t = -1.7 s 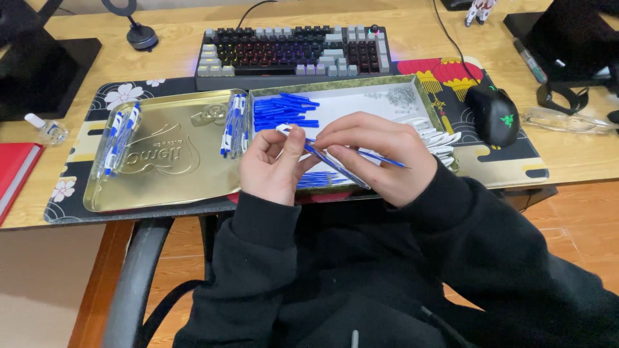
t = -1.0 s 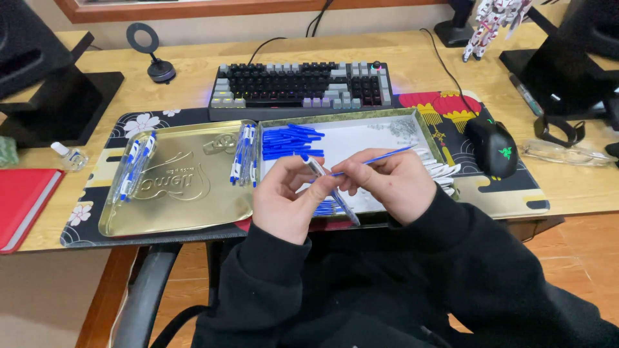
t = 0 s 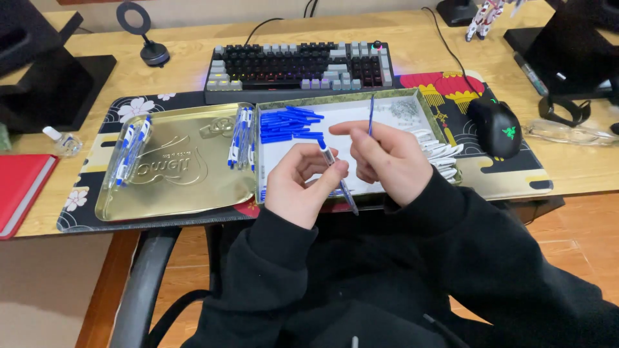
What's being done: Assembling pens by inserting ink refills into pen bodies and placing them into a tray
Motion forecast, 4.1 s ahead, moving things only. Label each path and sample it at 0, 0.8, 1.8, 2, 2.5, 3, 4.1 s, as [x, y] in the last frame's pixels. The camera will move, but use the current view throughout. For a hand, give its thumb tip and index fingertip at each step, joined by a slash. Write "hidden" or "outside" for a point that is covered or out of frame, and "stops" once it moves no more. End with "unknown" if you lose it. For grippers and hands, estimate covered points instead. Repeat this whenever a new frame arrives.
thin blue ink refill: [370, 118] [383, 63] [276, 104] [270, 103] [266, 106] [295, 104] hidden
clear pen body with white clip: [339, 180] [359, 210] [353, 217] [353, 217] [351, 218] [294, 155] [363, 44]
blue pen plunger: [322, 144] [330, 88] [287, 117] [282, 118] hidden hidden hidden
thin blue ink refill: [343, 188] [356, 220] [348, 228] [348, 228] [346, 228] [302, 161] [310, 109]
left hand: [344, 164]/[333, 151] [369, 189]/[378, 186] [365, 197]/[374, 195] [365, 197]/[373, 199] [362, 199]/[372, 198] [273, 141]/[268, 129] [297, 150]/[302, 155]
right hand: [356, 131]/[336, 133] [349, 79]/[344, 82] [285, 119]/[288, 123] [280, 119]/[283, 121] [275, 122]/[280, 124] [285, 114]/[307, 142] [411, 4]/[399, 12]

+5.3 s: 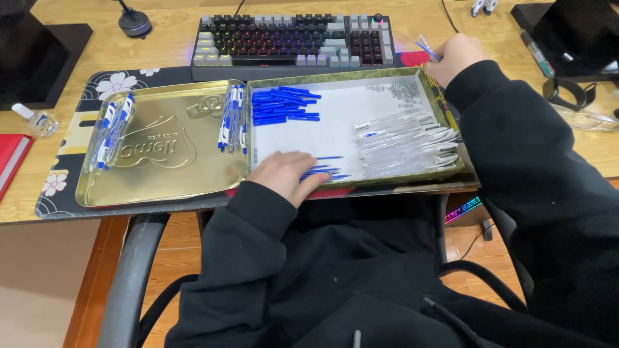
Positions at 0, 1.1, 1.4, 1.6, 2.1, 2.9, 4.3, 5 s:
thin blue ink refill: [428, 52] [405, 62] [414, 48] [419, 51] [419, 110] [428, 105] [411, 109] [410, 106]
clear pen body with white clip: [428, 48] [410, 61] [416, 47] [412, 55] [410, 130] [407, 130] hidden hidden
clear pen body with white clip: hidden hidden hidden hidden hidden [226, 119] [208, 119] [204, 132]
blue pen plunger: hidden hidden hidden hidden hidden hidden [215, 145] [182, 128]
left hand: [328, 176]/[312, 177] [317, 189]/[300, 174] [317, 188]/[300, 173] [316, 187]/[301, 172] [315, 186]/[303, 170] [312, 179]/[298, 163] [221, 147]/[206, 131] [196, 154]/[184, 129]
right hand: [422, 63]/[434, 72] [409, 76]/[428, 83] [409, 56]/[429, 72] [410, 72]/[418, 64] [415, 139]/[413, 133] [421, 131]/[423, 126] [399, 117]/[390, 123] [398, 118]/[389, 121]

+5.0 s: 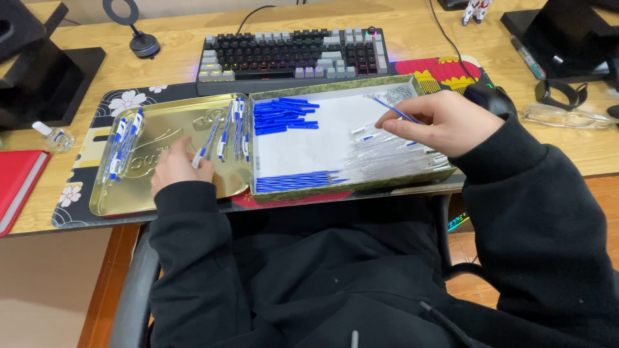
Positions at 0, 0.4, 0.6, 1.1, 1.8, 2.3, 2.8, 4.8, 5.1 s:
thin blue ink refill: [398, 111] [380, 110] [375, 109] [366, 137] [376, 141] [367, 160] [359, 123] hidden [365, 86]
clear pen body with white clip: [207, 143] [201, 128] [218, 128] [308, 147] [311, 164] [306, 158] [331, 157] [330, 166] [330, 171]
blue pen plunger: [186, 140] [155, 124] [163, 114] hidden hidden hidden [290, 129] [321, 121] [330, 131]
thin blue ink refill: [209, 139] [207, 129] [225, 130] [262, 148] [314, 173] [310, 165] [337, 162] [332, 176] [329, 185]
left hand: [199, 165]/[188, 141] [185, 127]/[164, 103] [185, 115]/[179, 99] [298, 135]/[318, 124] [299, 133]/[302, 123] [291, 132]/[289, 125] [327, 143]/[322, 129] [333, 145]/[338, 136] [339, 151]/[337, 138]
right hand: [386, 122]/[379, 126] [387, 121]/[376, 125] [381, 126]/[373, 134] [333, 142]/[322, 144] [333, 131]/[314, 132] [323, 147]/[305, 144] [342, 127]/[333, 128] unknown

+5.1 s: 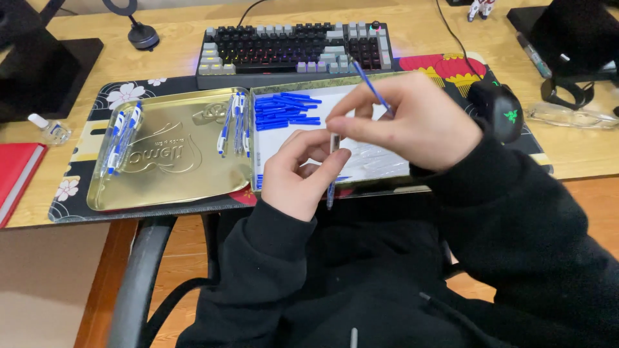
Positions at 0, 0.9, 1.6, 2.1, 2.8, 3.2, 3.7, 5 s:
thin blue ink refill: [370, 85] [323, 80] [293, 84] [322, 84] [404, 49] outside [394, 38] [405, 62]
clear pen body with white clip: [333, 172] [343, 187] [339, 186] [329, 165] [337, 87] [386, 17] [367, 70] [407, 64]
blue pen plunger: [334, 130] [317, 102] [301, 114] hidden hidden hidden hidden hidden
thin blue ink refill: [332, 186] [340, 199] [335, 199] [332, 171] [331, 94] [333, 103] [322, 104] [315, 172]
left hand: [343, 152]/[341, 138] [355, 159]/[358, 151] [352, 159]/[357, 151] [312, 136]/[313, 120] [303, 134]/[305, 130] [313, 142]/[317, 142] [307, 139]/[311, 141] [320, 177]/[307, 180]
right hand: [334, 118]/[333, 115] [321, 104]/[318, 100] [305, 104]/[303, 104] [316, 91]/[324, 114] [341, 77]/[338, 74] outside [340, 61]/[335, 66] [407, 80]/[422, 84]

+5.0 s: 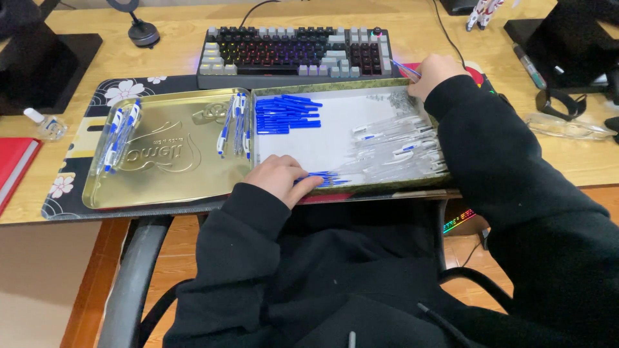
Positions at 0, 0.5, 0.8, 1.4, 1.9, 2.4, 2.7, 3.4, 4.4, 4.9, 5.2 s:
thin blue ink refill: [406, 69] [434, 67] [425, 115] [428, 131] [436, 129] [442, 97] [444, 75] [444, 73] [444, 76] [397, 111] [383, 113]
clear pen body with white clip: [408, 71] [413, 73] [409, 136] [410, 147] hidden hidden hidden hidden hidden hidden hidden
clear pen body with white clip: [225, 127] [225, 127] [225, 127] [225, 127] [225, 127] [225, 127] [229, 123] [212, 137] [225, 113] [323, 125] [317, 121]
blue pen plunger: [220, 153] [220, 153] [220, 153] [220, 153] [220, 153] [220, 153] hidden hidden [171, 102] [265, 111] [261, 108]
left hand: [321, 179]/[307, 182] [313, 178]/[300, 181] [313, 177]/[302, 178] [313, 178]/[304, 171] [285, 160]/[279, 150] [227, 154]/[219, 148] [242, 152]/[242, 146] [211, 155]/[199, 144] [197, 110]/[172, 79] [282, 121]/[267, 94] [275, 117]/[263, 91]
right hand: [408, 86]/[422, 91] [419, 89]/[420, 64] [417, 143]/[418, 136] [426, 162]/[422, 153] [431, 159]/[430, 150] [427, 113]/[430, 115] [423, 89]/[426, 93] [427, 86]/[427, 88] [419, 80]/[401, 85] [373, 108]/[355, 112] [367, 110]/[347, 112]

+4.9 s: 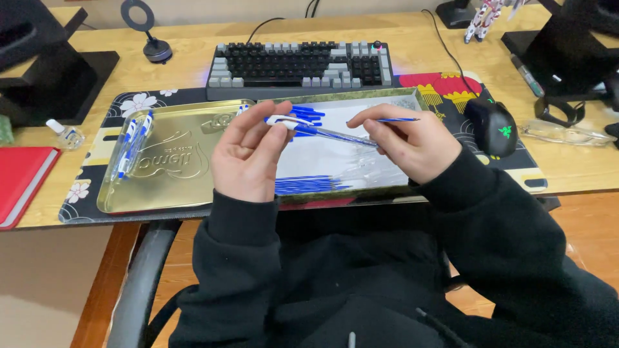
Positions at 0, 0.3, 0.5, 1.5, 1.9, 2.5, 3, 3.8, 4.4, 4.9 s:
thin blue ink refill: [392, 120] [379, 122] [375, 122] [370, 138] [372, 129] [374, 127] [378, 119] [379, 117] [418, 83] [367, 89]
clear pen body with white clip: [321, 132] [316, 129] [314, 130] [330, 152] [330, 153] [341, 161] [331, 160] [348, 181] [349, 186] [318, 167]
blue pen plunger: [268, 120] [264, 117] hidden hidden hidden [317, 130] [309, 124] [351, 147] [378, 127] [337, 101]
left hand: [284, 130]/[271, 105] [278, 126]/[267, 102] [289, 128]/[290, 113] [310, 138]/[311, 125] [322, 144]/[315, 127] [333, 149]/[324, 133] [324, 145]/[320, 132] [353, 169]/[348, 156] [352, 169]/[360, 166] [317, 145]/[326, 140]
right hand: [369, 117]/[353, 121] [364, 119]/[345, 121] [359, 125]/[344, 128] [349, 134]/[332, 131] [352, 127]/[336, 132] [358, 122]/[343, 142] [370, 113]/[343, 114] [354, 142]/[352, 140] [391, 99]/[383, 103] [350, 107]/[351, 94]

